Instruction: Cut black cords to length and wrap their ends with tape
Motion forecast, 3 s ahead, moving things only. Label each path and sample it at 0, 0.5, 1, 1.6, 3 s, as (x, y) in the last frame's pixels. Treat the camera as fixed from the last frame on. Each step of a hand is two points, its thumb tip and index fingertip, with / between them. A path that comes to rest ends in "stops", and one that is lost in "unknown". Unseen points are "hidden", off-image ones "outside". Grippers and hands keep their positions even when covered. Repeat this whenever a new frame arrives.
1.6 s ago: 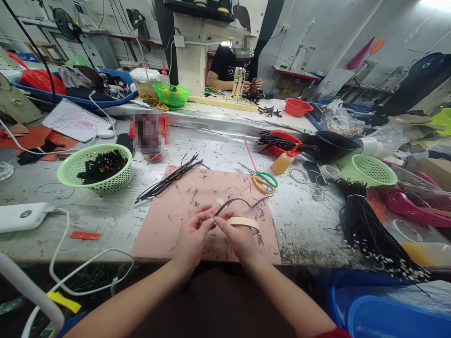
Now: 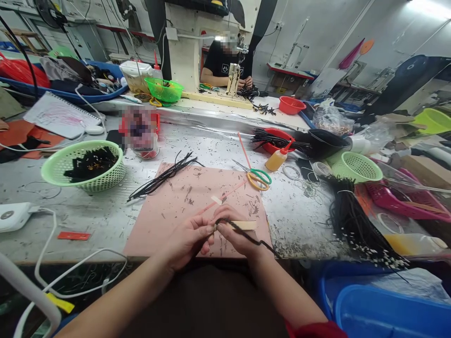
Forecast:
black cord: (227, 222) (234, 219) (202, 197) (192, 202) (98, 235)
roll of masking tape: (243, 226) (244, 229) (301, 203) (295, 199) (295, 199)
scissors with yellow and green handles: (253, 176) (253, 176) (253, 176) (247, 173) (109, 227)
left hand: (218, 225)/(216, 229) (220, 226)/(216, 233) (203, 209)/(200, 212) (192, 205)/(191, 210) (115, 213)/(115, 216)
right hand: (217, 223)/(214, 226) (217, 223)/(215, 228) (282, 206)/(280, 203) (250, 179)/(251, 169) (139, 231)/(141, 232)

